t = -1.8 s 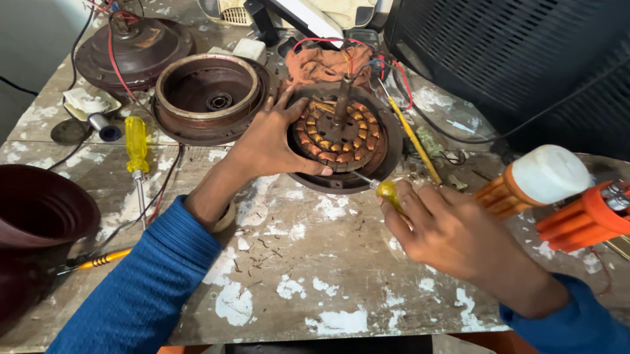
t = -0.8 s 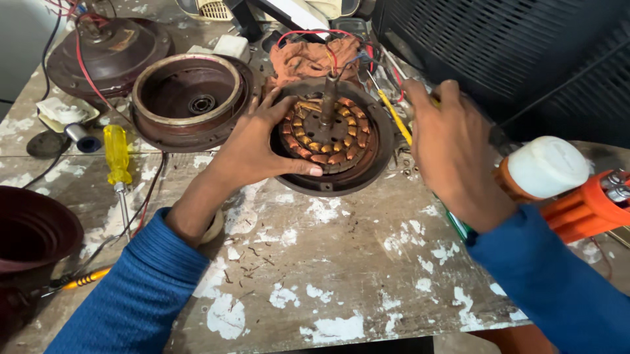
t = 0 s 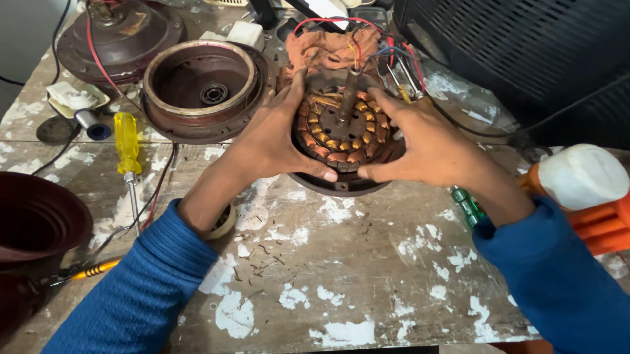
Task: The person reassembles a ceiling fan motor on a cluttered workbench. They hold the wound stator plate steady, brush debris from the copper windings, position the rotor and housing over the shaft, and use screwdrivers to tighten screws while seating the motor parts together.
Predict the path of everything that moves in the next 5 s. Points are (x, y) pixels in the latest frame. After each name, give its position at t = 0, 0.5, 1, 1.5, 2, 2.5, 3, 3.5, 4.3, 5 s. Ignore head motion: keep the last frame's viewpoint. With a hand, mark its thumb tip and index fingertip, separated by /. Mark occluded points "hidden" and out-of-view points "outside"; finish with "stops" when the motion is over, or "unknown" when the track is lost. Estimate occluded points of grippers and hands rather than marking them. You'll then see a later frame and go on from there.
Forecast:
left hand: (331, 181)/(295, 65) (331, 174)/(295, 65) (332, 172)/(294, 68) (332, 175)/(298, 76) (330, 169)/(289, 65) (323, 170)/(312, 42) (329, 166)/(295, 47) (339, 163)/(300, 54) (334, 170)/(302, 45) (305, 94)/(301, 91)
right hand: (366, 177)/(376, 88) (358, 181)/(373, 73) (354, 176)/(382, 65) (354, 178)/(384, 65) (355, 174)/(374, 65) (353, 172)/(372, 66) (349, 168)/(378, 62) (357, 166)/(382, 53) (368, 163)/(373, 73) (380, 147)/(387, 74)

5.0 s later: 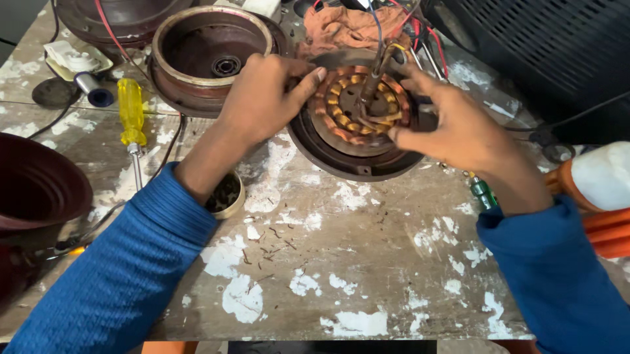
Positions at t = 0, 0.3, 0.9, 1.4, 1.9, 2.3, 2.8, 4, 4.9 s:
left hand: (320, 75)/(315, 71) (313, 85)/(309, 80) (310, 94)/(306, 78) (310, 95)/(311, 83) (305, 98)/(308, 84) (303, 109)/(308, 91) (299, 121)/(303, 95) (302, 125)/(305, 100) (335, 88)/(331, 67)
right hand: (394, 136)/(407, 60) (373, 166)/(398, 65) (382, 150)/(398, 68) (386, 157)/(382, 83) (436, 101)/(440, 92) (440, 112)/(435, 98) (410, 110)/(400, 68) (405, 109)/(409, 91) (391, 99)/(390, 75)

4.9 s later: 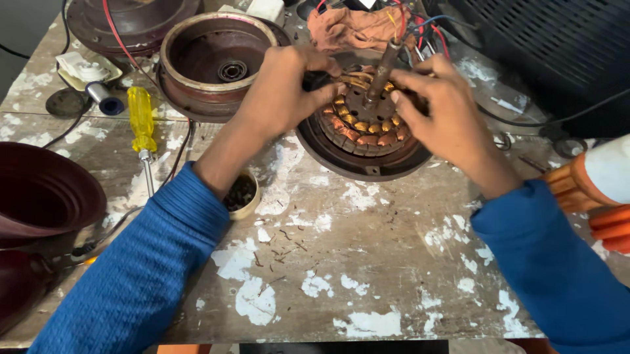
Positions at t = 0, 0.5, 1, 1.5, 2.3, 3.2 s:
left hand: (340, 89)/(335, 68) (344, 76)/(344, 63) (368, 51)/(374, 10) (345, 92)/(366, 75) (256, 95)/(244, 55) (333, 96)/(319, 109)
right hand: (396, 98)/(394, 74) (391, 91)/(385, 69) (360, 67)/(361, 55) (385, 81)/(389, 67) (432, 115)/(431, 95) (416, 93)/(431, 95)

